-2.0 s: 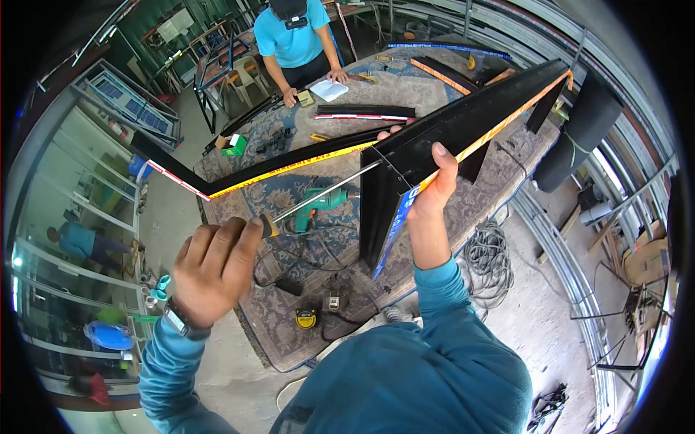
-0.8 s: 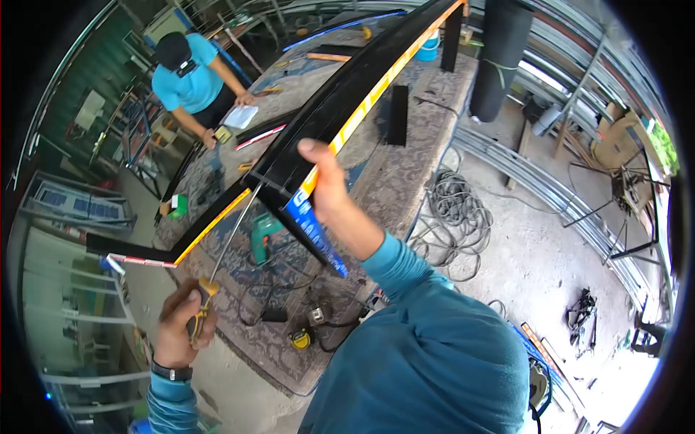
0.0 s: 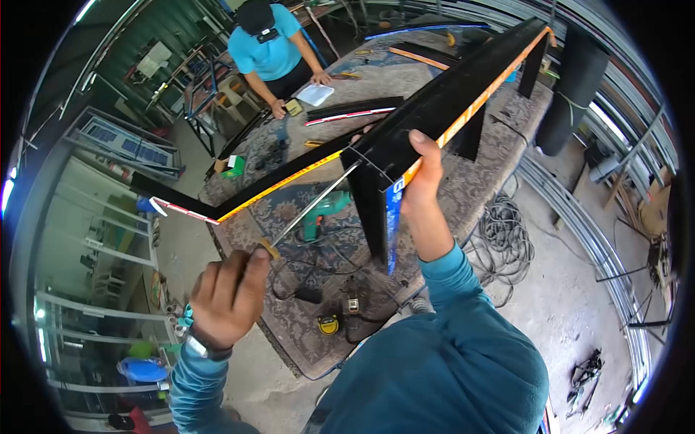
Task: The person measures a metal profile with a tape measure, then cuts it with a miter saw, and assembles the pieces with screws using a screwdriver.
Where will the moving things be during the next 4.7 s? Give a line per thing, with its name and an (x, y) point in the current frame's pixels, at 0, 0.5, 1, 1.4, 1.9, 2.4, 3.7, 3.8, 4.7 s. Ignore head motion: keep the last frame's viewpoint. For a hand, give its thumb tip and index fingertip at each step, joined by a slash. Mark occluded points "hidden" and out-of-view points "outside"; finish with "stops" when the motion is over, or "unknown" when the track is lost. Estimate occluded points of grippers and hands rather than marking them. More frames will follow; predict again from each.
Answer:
left hand: (249, 267)/(260, 248) (270, 269)/(259, 241) (254, 263)/(245, 243) (257, 271)/(242, 243) (259, 263)/(245, 240) (254, 268)/(245, 245) (254, 259)/(259, 255) (265, 276)/(246, 255) (250, 281)/(237, 267)

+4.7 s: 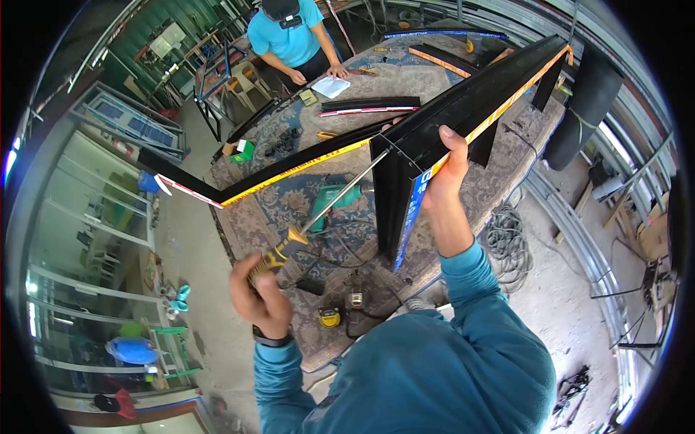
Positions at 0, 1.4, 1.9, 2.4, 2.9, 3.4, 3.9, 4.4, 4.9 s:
yellow and black screwdriver: (313, 221) (297, 216) (294, 222) (299, 219) (299, 221) (304, 215) (307, 212) (309, 205) (304, 207)
left hand: (269, 263)/(255, 248) (233, 251)/(240, 252) (236, 268)/(228, 250) (260, 274)/(238, 256) (252, 249)/(259, 247) (265, 254)/(264, 256) (279, 225)/(287, 238) (302, 227)/(281, 228) (293, 214)/(284, 222)

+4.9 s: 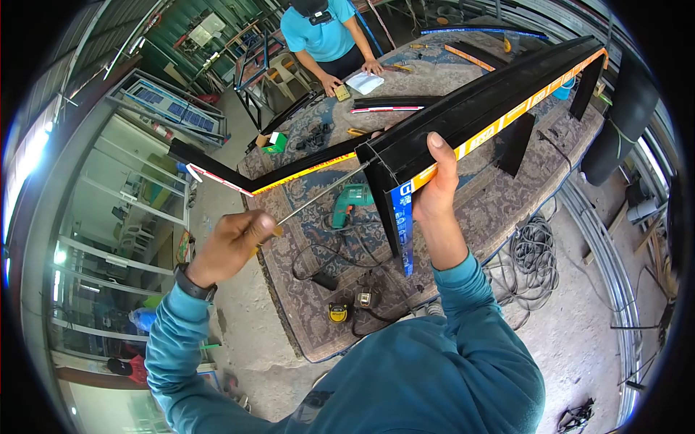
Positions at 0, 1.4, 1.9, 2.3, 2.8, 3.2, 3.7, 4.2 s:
yellow and black screwdriver: (291, 216) (294, 215) (292, 216) (306, 200) (302, 191) (347, 165) (349, 184) (349, 184)
left hand: (275, 224)/(275, 227) (284, 238)/(275, 226) (277, 224)/(275, 234) (316, 206)/(300, 206) (331, 201)/(316, 189) (365, 160)/(357, 165) (364, 171)/(352, 170) (359, 168)/(347, 165)

